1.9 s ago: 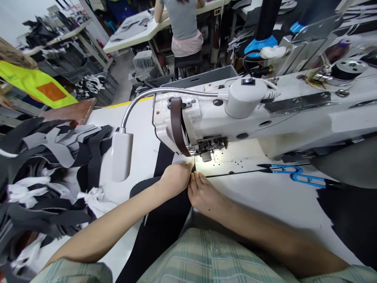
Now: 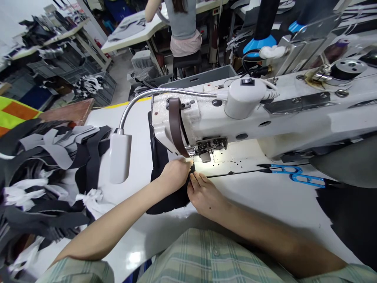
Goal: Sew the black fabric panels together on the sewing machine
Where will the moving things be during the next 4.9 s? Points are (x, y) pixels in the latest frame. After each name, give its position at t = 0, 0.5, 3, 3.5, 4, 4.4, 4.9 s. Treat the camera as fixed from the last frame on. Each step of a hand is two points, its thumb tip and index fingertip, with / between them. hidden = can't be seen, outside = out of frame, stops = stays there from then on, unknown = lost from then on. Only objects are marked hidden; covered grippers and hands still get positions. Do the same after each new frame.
black fabric panel with grey backing: (164, 175) (161, 157) hidden hidden hidden hidden hidden
black fabric panel with grey backing: hidden hidden outside (171, 197) (151, 205) (161, 192) (157, 203)
narrow curved black fabric strip: hidden hidden hidden hidden hidden (91, 161) (122, 182)

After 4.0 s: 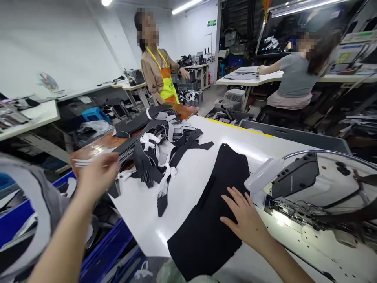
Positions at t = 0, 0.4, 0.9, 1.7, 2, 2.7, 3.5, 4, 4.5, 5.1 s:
black fabric panel with grey backing: (211, 212) (215, 207) (210, 214) (211, 239) (212, 240) (216, 237) (219, 241) (220, 241) (221, 242) (221, 245)
narrow curved black fabric strip: hidden (187, 145) (205, 176) (222, 190) (228, 194) (230, 193) (233, 193) (231, 193) (229, 193) (229, 202)
left hand: (119, 162)/(119, 157) (180, 154)/(181, 150) (241, 190)/(235, 188) (258, 221)/(256, 223) (262, 228)/(266, 228) (262, 225)/(265, 228) (264, 224)/(268, 229) (264, 224)/(269, 228) (264, 223)/(268, 226) (257, 216)/(261, 218)
right hand: (221, 214)/(221, 198) (224, 243)/(219, 218) (214, 236)/(211, 232) (230, 244)/(223, 228) (230, 244)/(223, 226) (236, 244)/(227, 226) (237, 246)/(230, 224) (235, 245)/(231, 226) (242, 247)/(238, 229) (241, 248)/(240, 234)

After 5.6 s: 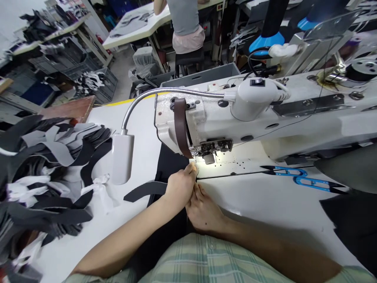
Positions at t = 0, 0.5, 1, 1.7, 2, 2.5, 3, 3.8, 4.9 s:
black fabric panel with grey backing: (167, 224) (167, 221) (167, 211) (167, 197) (166, 181) (166, 166) (162, 154) (157, 138) (153, 133)
narrow curved black fabric strip: (160, 188) (159, 182) (157, 173) (163, 180) (163, 181) hidden hidden hidden hidden
left hand: (189, 178)/(194, 171) (188, 172)/(191, 170) (183, 167)/(190, 162) (189, 170)/(190, 169) (188, 172)/(190, 169) (188, 172)/(190, 168) (185, 173)/(190, 165) (184, 162)/(186, 166) (177, 163)/(184, 156)
right hand: (188, 207)/(186, 194) (192, 199)/(188, 186) (194, 196)/(189, 183) (189, 198)/(186, 184) (188, 196)/(186, 184) (188, 195)/(185, 181) (191, 195)/(188, 182) (172, 203)/(175, 180) (177, 189)/(176, 173)

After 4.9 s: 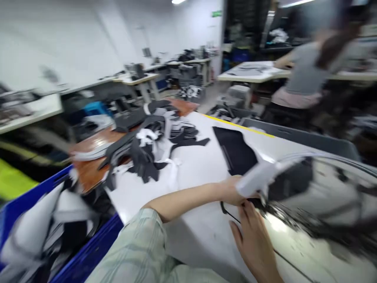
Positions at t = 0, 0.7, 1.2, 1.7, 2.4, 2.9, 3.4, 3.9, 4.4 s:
black fabric panel with grey backing: (239, 156) (221, 182) (209, 201) (186, 213) (190, 221) (201, 238) (206, 237) (210, 235) (211, 235)
wide curved dark fabric strip: hidden (131, 126) (161, 143) (184, 161) (199, 165) (201, 179) (209, 179) stops
left hand: (245, 195)/(253, 194) (147, 122)/(144, 117) (189, 137)/(198, 137) (217, 172)/(219, 171) (237, 180)/(241, 180) (241, 203)/(248, 204) (248, 205)/(251, 204) stops

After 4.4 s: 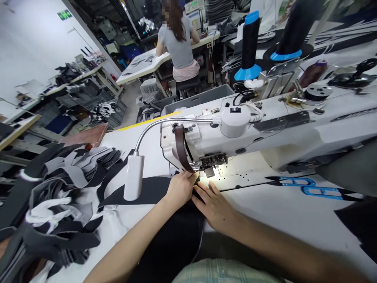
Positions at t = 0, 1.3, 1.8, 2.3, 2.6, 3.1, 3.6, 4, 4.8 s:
black fabric panel with grey backing: (174, 238) (169, 242) (173, 241) (172, 236) (170, 231) (168, 217) (171, 196) (169, 182) (168, 173)
wide curved dark fabric strip: (150, 190) (162, 202) (161, 204) (166, 202) (184, 178) (183, 176) (183, 175) (181, 173) hidden
left hand: (190, 181)/(194, 180) (187, 195)/(192, 187) (192, 190)/(196, 182) (195, 190)/(196, 182) (194, 190)/(197, 180) (193, 189)/(196, 181) (192, 187)/(196, 181) (194, 182)/(194, 183) (188, 182)/(193, 185)
right hand: (203, 207)/(191, 196) (200, 208)/(198, 203) (201, 204)/(197, 196) (200, 208)/(196, 199) (199, 210)/(196, 201) (200, 208)/(196, 202) (203, 207)/(199, 211) (202, 205)/(196, 198) (201, 203)/(195, 197)

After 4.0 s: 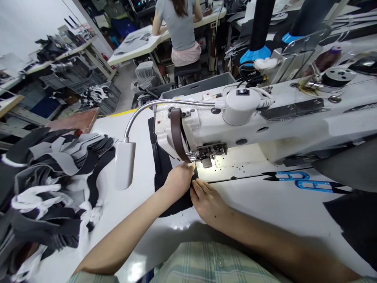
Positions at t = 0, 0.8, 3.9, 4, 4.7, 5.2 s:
black fabric panel with grey backing: (164, 171) (162, 163) hidden hidden hidden hidden
black fabric panel with grey backing: hidden hidden (140, 225) (150, 223) (147, 224) (145, 225)
left hand: (190, 172)/(190, 173) (183, 172)/(188, 175) (21, 235)/(17, 229) (59, 208)/(56, 201) outside unknown
right hand: (197, 195)/(191, 188) (195, 192)/(190, 186) (163, 211)/(154, 204) (168, 211)/(158, 199) unknown

